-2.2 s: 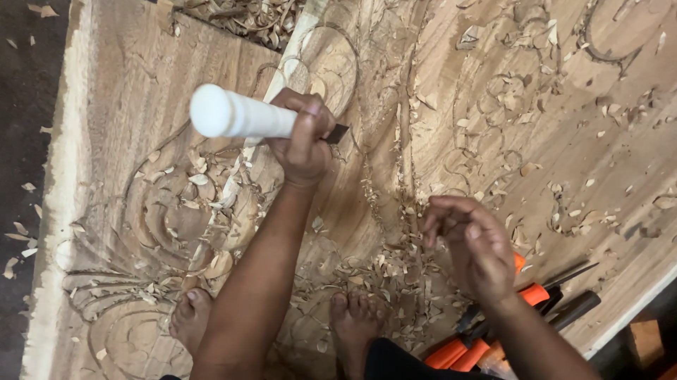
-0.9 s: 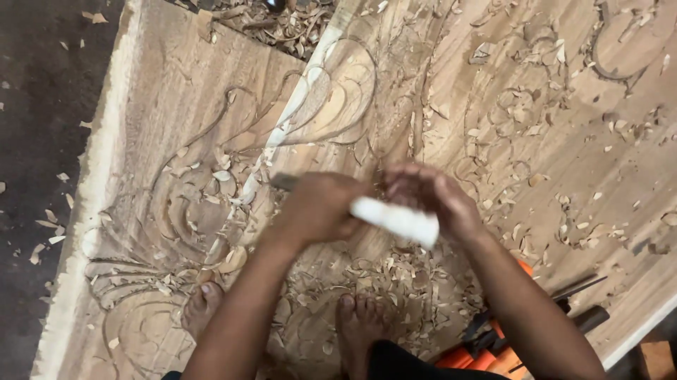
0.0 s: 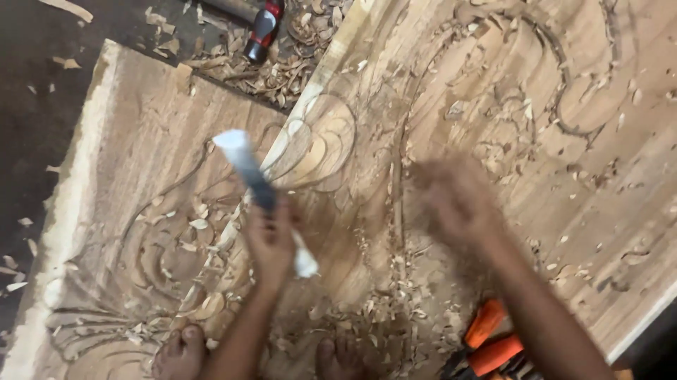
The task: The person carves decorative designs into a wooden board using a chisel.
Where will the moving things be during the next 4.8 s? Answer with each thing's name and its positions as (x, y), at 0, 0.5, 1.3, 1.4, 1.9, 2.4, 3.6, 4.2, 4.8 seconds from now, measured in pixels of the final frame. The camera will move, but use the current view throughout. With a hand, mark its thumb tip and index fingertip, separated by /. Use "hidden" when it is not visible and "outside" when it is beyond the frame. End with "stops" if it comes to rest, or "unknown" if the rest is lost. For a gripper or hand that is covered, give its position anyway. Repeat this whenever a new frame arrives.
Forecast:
white-handled chisel: (268, 205) (246, 195) (244, 184) (242, 181) (297, 185) (432, 171) (395, 165) (386, 169) (401, 162)
left hand: (285, 199)/(284, 196) (265, 187)/(255, 188) (257, 180)/(248, 181) (259, 171)/(251, 171) (272, 194)/(296, 176) (400, 181)/(423, 159) (366, 183)/(375, 164) (356, 193)/(366, 174) (380, 177)/(392, 161)
right hand: (424, 191)/(415, 170) (586, 38)/(607, 7) (577, 30)/outside (582, 47)/(608, 15) (676, 32)/(671, 15) (510, 180)/(447, 135) (453, 166)/(411, 147) (445, 164)/(406, 145) (457, 166)/(420, 145)

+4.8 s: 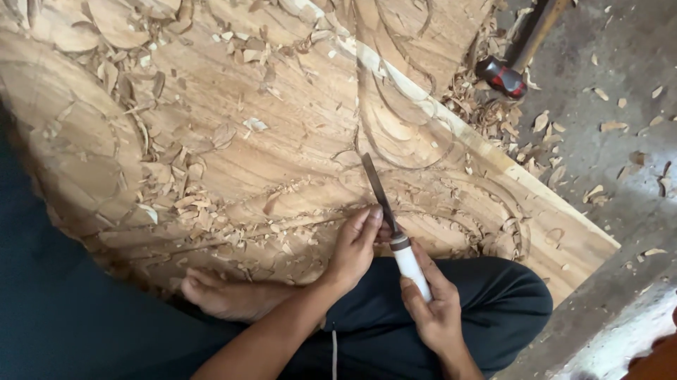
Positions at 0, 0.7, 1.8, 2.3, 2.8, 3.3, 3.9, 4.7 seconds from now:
white-handled chisel: (396, 231) (389, 203) (376, 231) (376, 231) (364, 232) (357, 226) (374, 227) (371, 234)
left hand: (378, 212)/(392, 221) (370, 191)/(387, 203) (362, 204)/(379, 210) (366, 199)/(381, 210) (355, 201)/(371, 212) (349, 193)/(365, 201) (320, 130)/(322, 123) (361, 198)/(378, 204)
right hand: (404, 283)/(414, 245) (390, 258)/(408, 219) (374, 284)/(393, 245) (373, 283)/(391, 243) (356, 285)/(382, 244) (343, 280)/(370, 241) (367, 285)/(386, 247) (366, 289)/(389, 246)

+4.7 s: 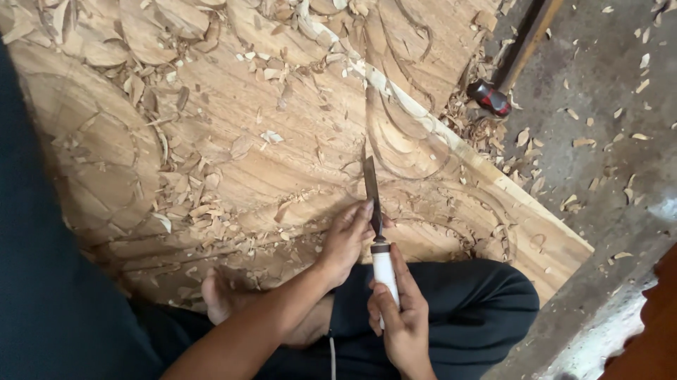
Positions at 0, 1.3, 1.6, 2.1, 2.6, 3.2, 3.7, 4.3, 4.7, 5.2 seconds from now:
white-handled chisel: (379, 239) (374, 239) (372, 228) (362, 230) (353, 230) (367, 223) (346, 227) (361, 196) (345, 224) (347, 218)
left hand: (369, 205)/(384, 212) (362, 203)/(379, 211) (364, 188)/(380, 200) (355, 196)/(370, 206) (348, 193)/(363, 195) (369, 187)/(381, 197) (345, 191)/(355, 203) (358, 154)/(374, 172) (346, 190)/(357, 199) (350, 180)/(359, 195)
right hand: (377, 290)/(395, 249) (370, 292)/(389, 249) (367, 280)/(387, 241) (355, 280)/(376, 243) (340, 280)/(365, 244) (354, 274)/(380, 238) (328, 278)/(356, 241) (342, 246)/(370, 208) (324, 274)/(355, 237) (326, 268)/(357, 232)

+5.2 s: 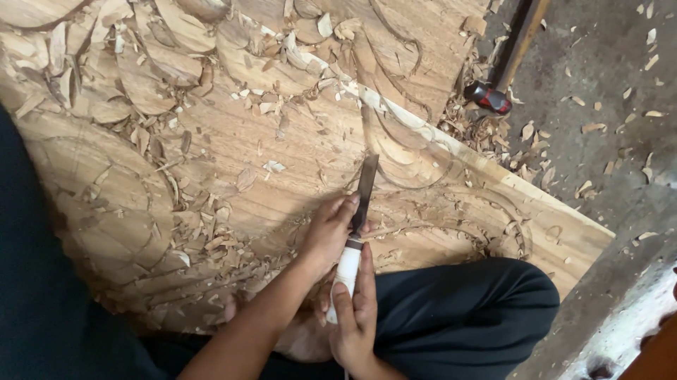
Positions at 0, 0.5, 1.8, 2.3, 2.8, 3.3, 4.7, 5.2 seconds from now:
white-handled chisel: (355, 235) (359, 231) (513, 247) (441, 228) (439, 227) (432, 229) (419, 214) (420, 235)
left hand: (355, 197)/(365, 210) (352, 195)/(367, 206) (396, 223)/(386, 178) (404, 210)/(413, 207) (407, 207)/(415, 203) (402, 206)/(407, 200) (393, 202)/(401, 194) (401, 208)/(412, 214)
right hand: (340, 288)/(367, 248) (346, 285)/(367, 241) (506, 297)/(497, 261) (464, 261)/(459, 227) (457, 261)/(451, 229) (450, 264)/(446, 231) (433, 256)/(432, 220) (432, 272)/(434, 236)

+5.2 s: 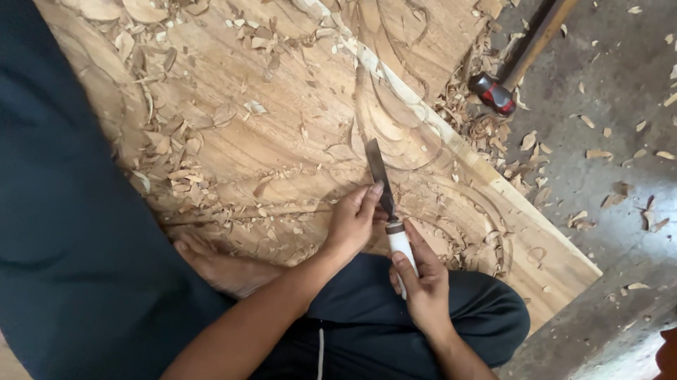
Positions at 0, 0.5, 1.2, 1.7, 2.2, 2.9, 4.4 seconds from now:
white-handled chisel: (392, 218) (388, 217) (383, 208) (384, 214) (379, 205) (440, 207) (416, 222)
left hand: (379, 187)/(390, 197) (374, 184)/(385, 198) (371, 178)/(383, 192) (372, 189)/(386, 203) (367, 179)/(382, 196) (396, 200)/(371, 149) (391, 200)/(404, 198)
right hand: (395, 256)/(406, 223) (391, 253)/(401, 219) (384, 247)/(395, 212) (386, 251)/(398, 217) (380, 242)/(394, 206) (445, 247)/(459, 211) (426, 258)/(432, 223)

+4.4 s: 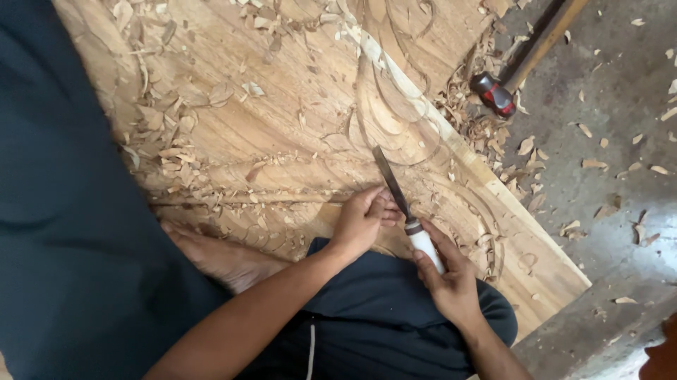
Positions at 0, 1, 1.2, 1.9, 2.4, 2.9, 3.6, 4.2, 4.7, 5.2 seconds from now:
white-handled chisel: (409, 218) (409, 216) (399, 202) (408, 218) (406, 217) (399, 216) (390, 200) (438, 206) (430, 199) (395, 218)
left hand: (386, 195)/(398, 194) (384, 193)/(397, 194) (373, 180)/(386, 182) (383, 194)/(393, 191) (382, 190)/(394, 193) (378, 189)/(389, 191) (370, 179)/(382, 178) (347, 154)/(334, 102) (336, 129)/(338, 89) (370, 183)/(380, 184)
right hand: (417, 255)/(425, 221) (417, 252)/(423, 219) (412, 243)/(417, 211) (415, 256)/(423, 222) (412, 252)/(421, 219) (405, 253)/(414, 222) (391, 240)/(401, 208) (444, 243)/(446, 212) (441, 235)/(440, 204) (400, 258)/(411, 222)

